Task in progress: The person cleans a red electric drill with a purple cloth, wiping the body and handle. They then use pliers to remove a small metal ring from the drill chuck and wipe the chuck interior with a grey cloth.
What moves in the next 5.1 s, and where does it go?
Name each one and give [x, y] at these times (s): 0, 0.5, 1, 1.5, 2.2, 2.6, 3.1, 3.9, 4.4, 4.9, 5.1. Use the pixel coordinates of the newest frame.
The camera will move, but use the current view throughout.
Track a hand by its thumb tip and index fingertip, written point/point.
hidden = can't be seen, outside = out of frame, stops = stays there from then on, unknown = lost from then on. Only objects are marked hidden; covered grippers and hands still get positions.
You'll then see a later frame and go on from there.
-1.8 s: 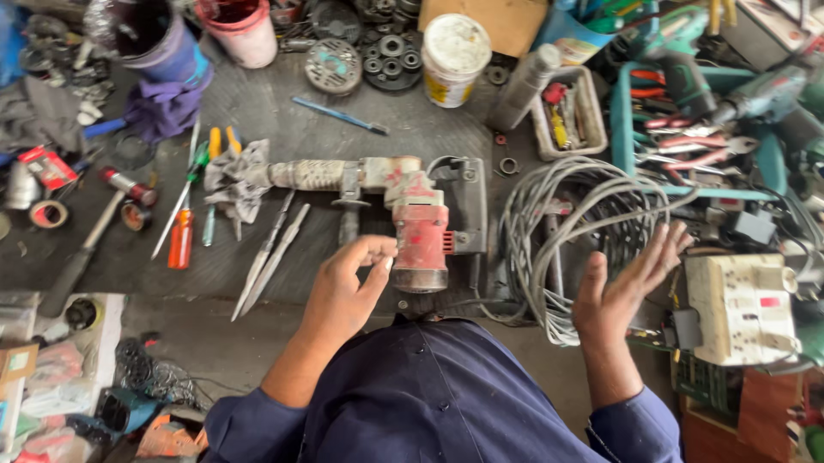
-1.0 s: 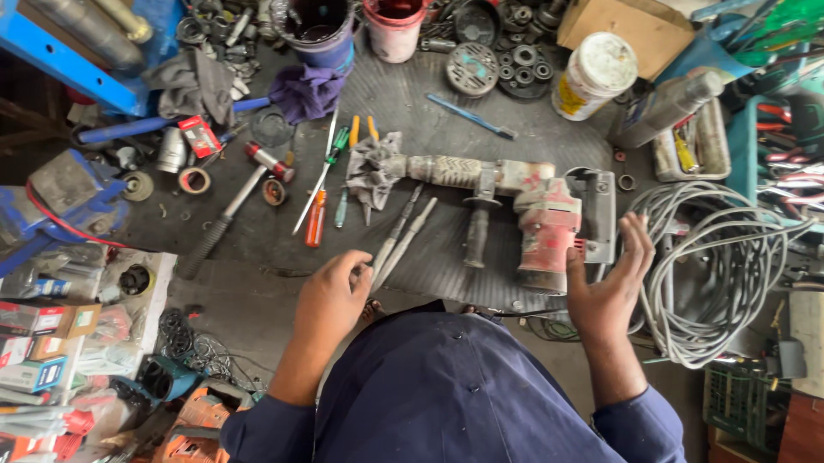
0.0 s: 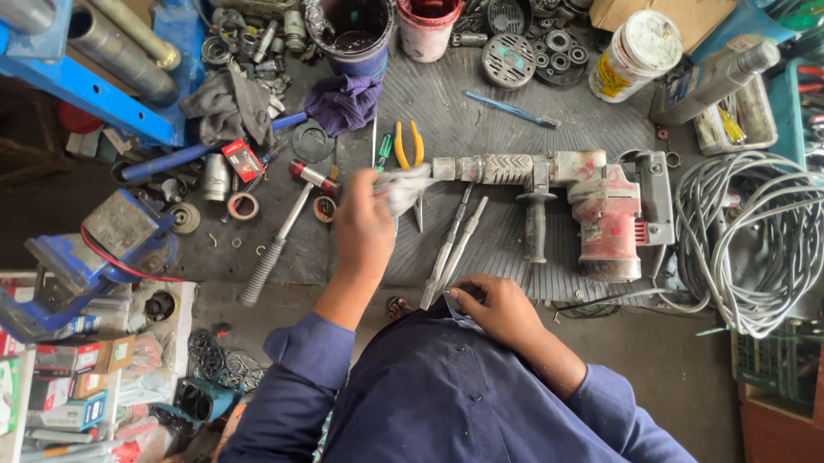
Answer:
purple cloth: [342, 102] [342, 102] [353, 93] [309, 142] [351, 269] [495, 254] [436, 325] [314, 298] [561, 302] [607, 325] [588, 255]
light grey rag: [402, 189] [316, 162] [320, 192] stops
pointed steel chisel bit: [462, 244] [462, 244] [467, 234] [470, 232] [496, 236] [574, 230] [596, 309] [486, 242] stops
flat steel chisel bit: [447, 246] [447, 246] [447, 246] [447, 246] [447, 246] [447, 246] [447, 246] [447, 241] [544, 261] [674, 289] [663, 259]
left hand: [377, 193]/[375, 172] [324, 160]/[312, 165] [365, 112]/[333, 97] [206, 133]/[242, 114] [345, 265]/[360, 246] [510, 276]/[512, 245] [475, 325]/[497, 329] [327, 291]/[336, 257] [583, 317]/[560, 291] [667, 315]/[636, 298] [642, 277]/[638, 263]
right hand: [455, 295]/[458, 290] [441, 305]/[447, 300] [425, 308]/[410, 297] [440, 310]/[424, 299] [500, 283]/[492, 274] [643, 222]/[629, 219] outside/[771, 322] [447, 320]/[423, 306] [738, 243]/[676, 297] outside outside

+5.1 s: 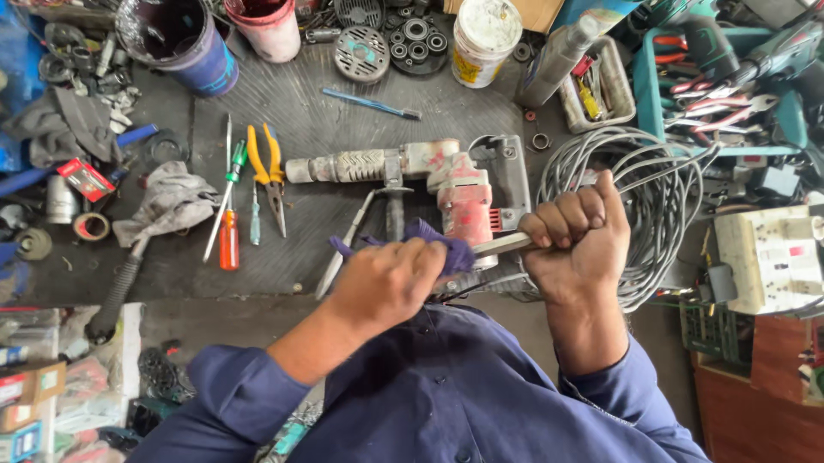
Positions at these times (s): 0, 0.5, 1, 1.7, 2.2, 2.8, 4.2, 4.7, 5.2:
red electric hammer drill: [453, 183] [453, 183] [453, 183] [453, 183] [453, 183] [453, 183] [426, 266] [410, 270] [411, 297]
purple cloth: [435, 247] [500, 200] [578, 310] [502, 280] [227, 272] [309, 305] [355, 244] [291, 220] [355, 261]
flat steel chisel bit: [502, 244] [569, 244] [558, 255] [540, 275] [637, 309] [357, 269] [286, 204] stops
left hand: [433, 269]/[424, 256] [515, 270]/[502, 228] [601, 324]/[580, 304] [496, 313]/[471, 293] [161, 251]/[209, 234] [298, 308]/[306, 293] [390, 289]/[406, 280] [278, 240]/[297, 220] [358, 295]/[366, 256]
right hand: [618, 173]/[602, 224] [707, 184]/[681, 227] [721, 229]/[699, 272] [650, 196]/[640, 254] outside/[789, 364] [489, 204]/[462, 221] [462, 301]/[460, 255] [418, 317]/[434, 262] [402, 360]/[426, 317]

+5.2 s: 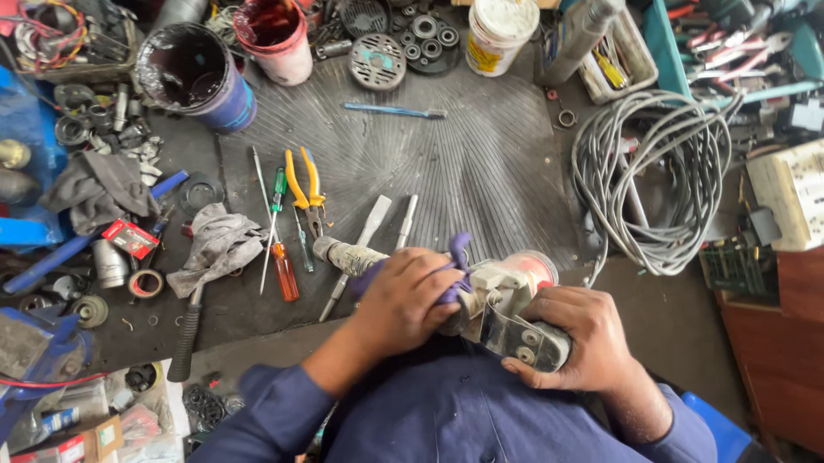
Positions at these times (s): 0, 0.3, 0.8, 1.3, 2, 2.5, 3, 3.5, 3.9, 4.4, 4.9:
red electric hammer drill: [487, 298] [494, 296] [482, 288] [510, 285] [512, 275] [509, 280] [511, 288] [509, 284] [421, 264] [494, 275] [501, 298]
purple cloth: [444, 277] [452, 282] [373, 211] [499, 256] [496, 248] [495, 254] [491, 265] [489, 241] [548, 269] [447, 277] [477, 319]
left hand: [454, 309]/[455, 270] [465, 321]/[477, 301] [374, 238]/[380, 220] [473, 297]/[486, 259] [489, 293]/[486, 245] [487, 303]/[485, 266] [482, 279]/[488, 255] [497, 261]/[496, 217] [500, 307]/[522, 278] [443, 306]/[442, 262] [477, 344]/[474, 292]
right hand: [514, 364]/[525, 319] [518, 359]/[529, 309] [518, 343]/[530, 298] [521, 328]/[534, 281] [524, 323]/[539, 270] [515, 323]/[535, 279] [514, 333]/[535, 287] [530, 309]/[544, 288] [529, 292]/[543, 265] [525, 297]/[543, 279] [520, 344]/[530, 317]

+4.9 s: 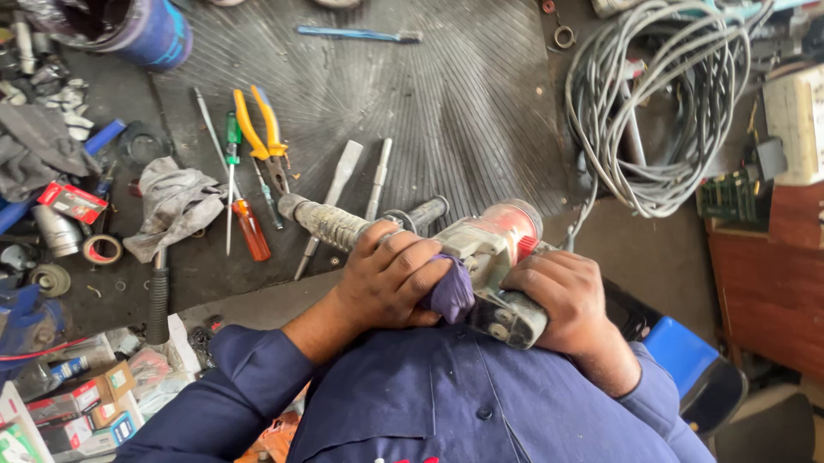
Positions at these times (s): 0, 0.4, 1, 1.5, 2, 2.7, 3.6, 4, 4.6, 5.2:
red electric hammer drill: [479, 257] [481, 267] [462, 295] [462, 299] [463, 267] [459, 146] [478, 119] [492, 130] stops
purple cloth: [451, 287] [433, 265] [504, 268] [490, 276] [259, 190] [348, 192] [327, 204] [330, 185] [471, 120] [455, 112]
left hand: [451, 312]/[447, 259] [447, 281]/[423, 257] [483, 341]/[518, 287] [450, 284]/[486, 273] [264, 235]/[257, 192] [379, 246]/[362, 225] [340, 220]/[327, 211] [320, 206]/[280, 191] [496, 195]/[460, 136] [498, 156]/[464, 144]
right hand: [496, 310]/[507, 283] [481, 314]/[503, 303] [478, 341]/[500, 333] [475, 337]/[498, 337] [496, 328]/[502, 294] [509, 143]/[534, 91] [519, 98]/[562, 88] [509, 158]/[586, 108] [482, 220]/[530, 138] [480, 226]/[533, 137]

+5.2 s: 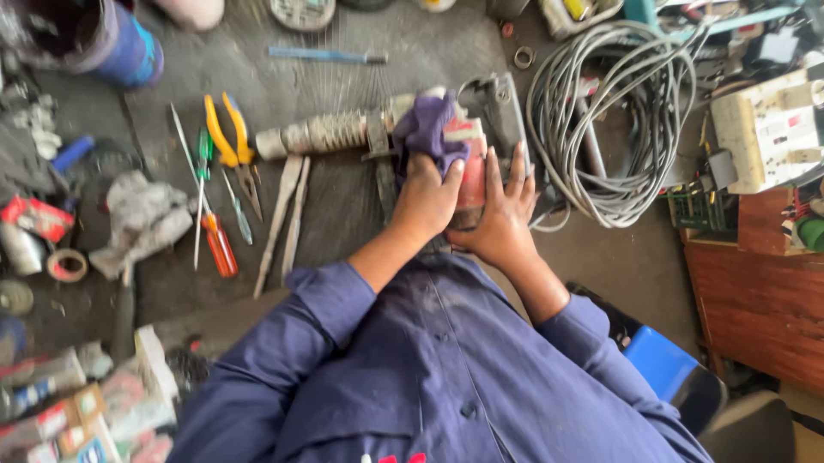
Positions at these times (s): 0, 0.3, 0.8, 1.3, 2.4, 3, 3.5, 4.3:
red electric hammer drill: [461, 144] [461, 144] [461, 144] [461, 144] [461, 144] [461, 144] [437, 140] [388, 212]
purple cloth: [429, 129] [421, 117] [422, 126] [416, 122] [555, 177] [241, 195] stops
left hand: [461, 168]/[430, 157] [457, 149]/[429, 159] [483, 146]/[422, 126] [467, 150]/[430, 149] [562, 232]/[548, 206] [291, 239]/[247, 223] [295, 236]/[284, 203] [303, 329]/[250, 273]
right hand: [446, 236]/[492, 150] [445, 238]/[496, 149] [458, 236]/[490, 154] [461, 237]/[491, 157] [562, 123]/[534, 153] [442, 259]/[419, 217] [369, 189]/[378, 193] [415, 294]/[405, 271]

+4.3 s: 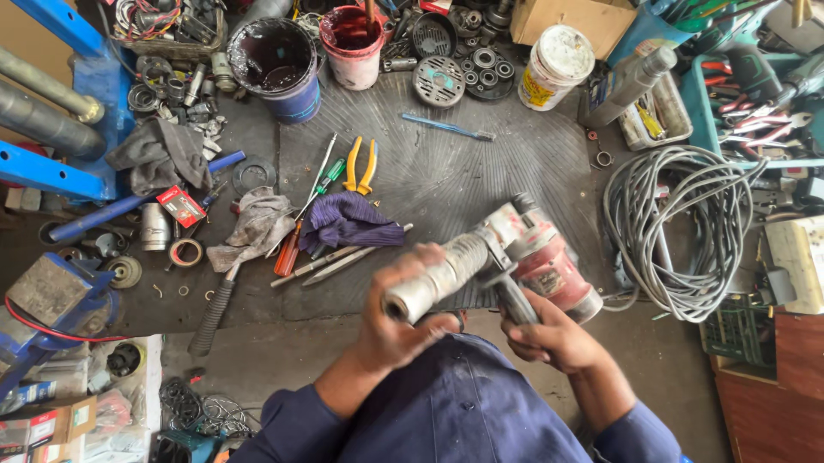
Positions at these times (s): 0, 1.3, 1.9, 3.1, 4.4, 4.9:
red electric hammer drill: [521, 247] [652, 259] [661, 283] outside [41, 390] [40, 391]
coiled grey power cable: [678, 229] [678, 229] [678, 229] [549, 221] hidden hidden
blue bench vise with steel handle: [51, 315] [51, 315] [51, 315] [51, 315] outside [37, 339]
left hand: [457, 325]/[425, 266] [749, 313]/[782, 258] [602, 298]/[594, 292] outside outside outside
right hand: [517, 333]/[505, 312] [649, 284]/[650, 247] [607, 280]/[647, 226] [509, 278]/[534, 253] [41, 440]/[59, 431] [36, 441]/[56, 425]

